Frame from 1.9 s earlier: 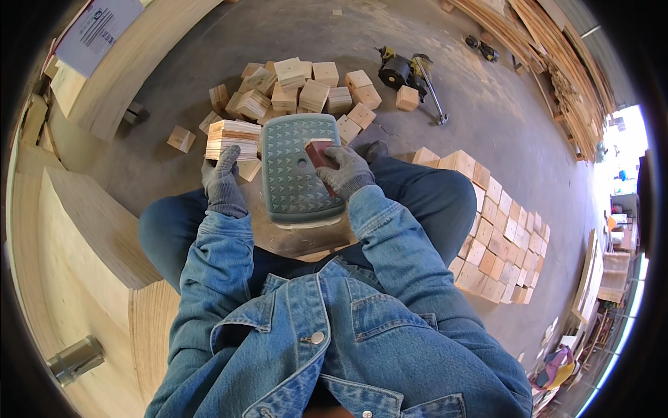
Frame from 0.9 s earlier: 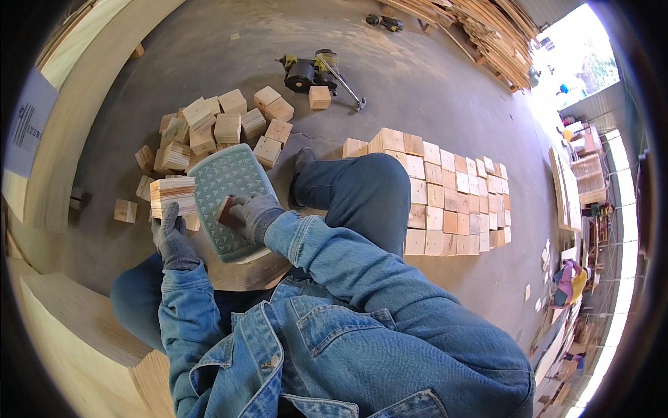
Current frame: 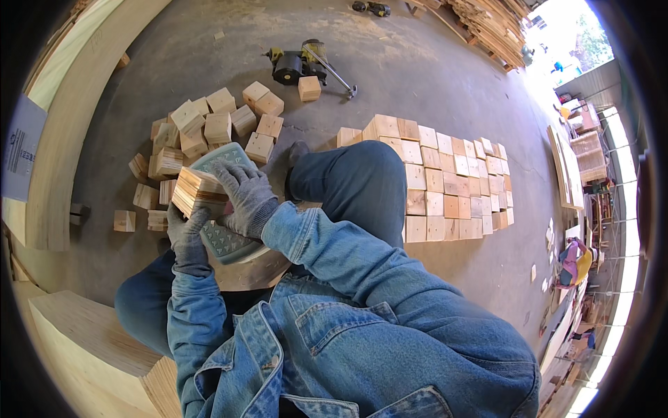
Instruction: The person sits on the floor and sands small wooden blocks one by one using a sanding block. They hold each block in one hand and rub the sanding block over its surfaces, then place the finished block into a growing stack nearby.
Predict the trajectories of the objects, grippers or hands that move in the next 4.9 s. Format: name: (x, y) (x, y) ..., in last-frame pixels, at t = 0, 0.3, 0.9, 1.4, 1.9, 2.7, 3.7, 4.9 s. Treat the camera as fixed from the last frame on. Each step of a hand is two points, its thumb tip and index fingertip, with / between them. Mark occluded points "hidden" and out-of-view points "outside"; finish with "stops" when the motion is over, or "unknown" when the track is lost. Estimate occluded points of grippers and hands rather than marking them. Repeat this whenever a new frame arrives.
striped laminated wooden block: (200, 192) (201, 192) (201, 187) (204, 182) (348, 72) (377, 207) (341, 237) (336, 235)
left hand: (200, 207)/(185, 192) (206, 208)/(193, 192) (214, 202)/(199, 188) (217, 204)/(203, 183) (144, 207)/(144, 197) (75, 221)/(77, 207) (96, 252)/(94, 247) (107, 249)/(102, 240)
right hand: (225, 219)/(218, 165) (225, 222)/(217, 169) (222, 225)/(219, 166) (223, 213)/(218, 158) (345, 84)/(375, 55) (377, 210)/(397, 200) (341, 232)/(342, 240) (306, 248)/(313, 240)

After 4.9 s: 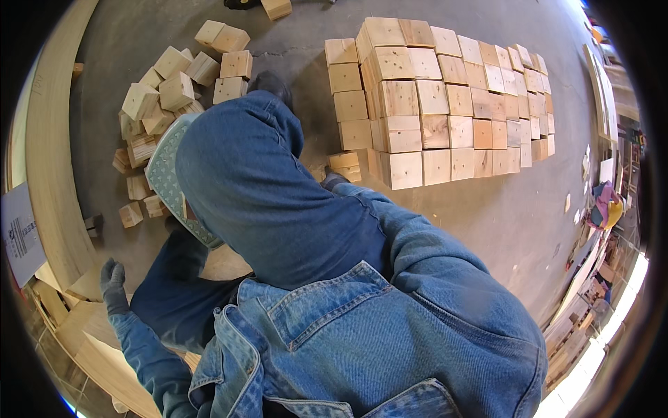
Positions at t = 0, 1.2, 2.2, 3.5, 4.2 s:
red sanding block: (189, 209) (189, 209) (189, 209) (189, 209) (207, 200)
striped laminated wooden block: (343, 167) (361, 163) hidden hidden hidden
left hand: (118, 265)/(113, 257) (122, 259)/(115, 249) (117, 260)/(111, 253) (130, 252)/(125, 243) (145, 218)/(135, 206)
right hand: (311, 189)/(320, 175) (334, 184)/(340, 170) (373, 146)/(372, 138) (188, 188)/(169, 138) (240, 216)/(211, 176)

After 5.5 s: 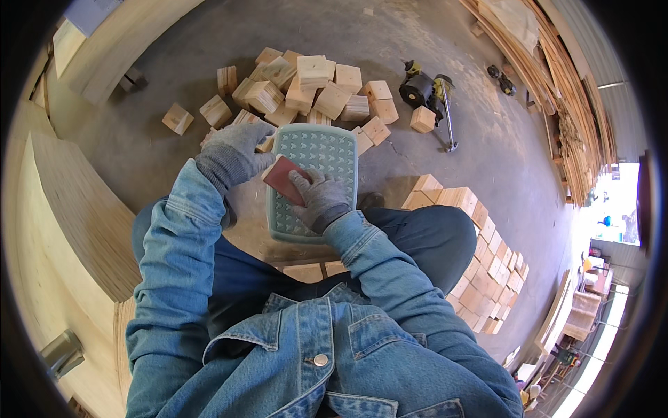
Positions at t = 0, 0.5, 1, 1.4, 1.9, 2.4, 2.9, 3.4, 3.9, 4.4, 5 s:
red sanding block: (287, 180) (323, 157) (367, 151) (289, 230) (302, 218) (352, 181) (320, 213) (333, 183) (318, 185) (310, 180) (310, 179)
left hand: (270, 160)/(264, 133) (270, 157)/(264, 131) (270, 156)/(263, 131) (270, 155)/(265, 130) (270, 156)/(264, 130) (271, 157)/(265, 130) (268, 158)/(263, 130) (263, 160)/(257, 132) (247, 165)/(242, 139) (239, 166)/(240, 141) (240, 165)/(239, 140)
right hand: (299, 204)/(297, 165) (324, 187)/(337, 153) (355, 177)/(377, 147) (310, 248)/(300, 212) (323, 240)/(316, 202) (356, 208)/(366, 172) (337, 236)/(335, 201) (339, 212)/(353, 175) (324, 212)/(335, 170) (317, 204)/(324, 168) (314, 207)/(323, 171)

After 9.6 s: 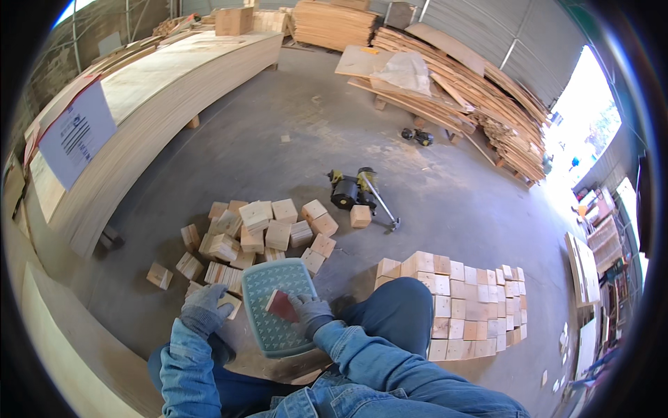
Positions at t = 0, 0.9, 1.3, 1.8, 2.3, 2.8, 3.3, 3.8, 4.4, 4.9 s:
red sanding block: (283, 305) (283, 307) (284, 306) (282, 306) (282, 309) (282, 313) (284, 317) (284, 317) (281, 306) (296, 290)
pale wooden block: (230, 305) (230, 305) (230, 305) (230, 305) (230, 305) (230, 305) (230, 305) (227, 305) (204, 299) (263, 314)
left hand: (229, 308)/(222, 291) (228, 304)/(222, 286) (229, 305)/(222, 288) (217, 306)/(207, 290) (215, 309)/(202, 298) (230, 317)/(207, 293) (239, 320)/(210, 298) (234, 321)/(209, 301) (212, 315)/(187, 294) (260, 333)/(238, 296)
right hand: (293, 325)/(290, 298) (293, 323)/(291, 294) (296, 325)/(293, 293) (296, 324)/(292, 293) (295, 328)/(292, 297) (296, 330)/(290, 299) (297, 332)/(290, 302) (297, 333)/(290, 300) (288, 325)/(289, 292) (297, 311)/(309, 278)

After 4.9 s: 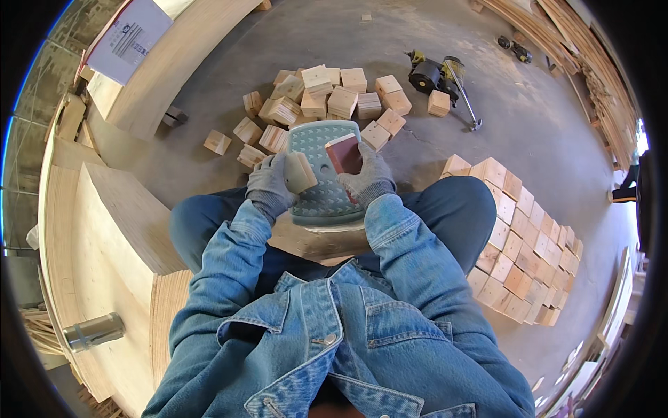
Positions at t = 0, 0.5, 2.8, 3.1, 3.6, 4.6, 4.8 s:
red sanding block: (344, 155) (326, 168) (344, 157) (353, 181) (346, 167) (352, 185) (353, 177)
pale wooden block: (300, 172) (306, 168) (320, 169) stops
left hand: (296, 196)/(281, 153) (314, 195)/(294, 150) (325, 190)/(308, 152) stops
right hand: (339, 177)/(363, 145) (327, 193)/(341, 154) (335, 143)/(342, 138) (345, 167)/(352, 162) (336, 158)/(349, 146) (347, 195)/(360, 166) (347, 193)/(359, 164)

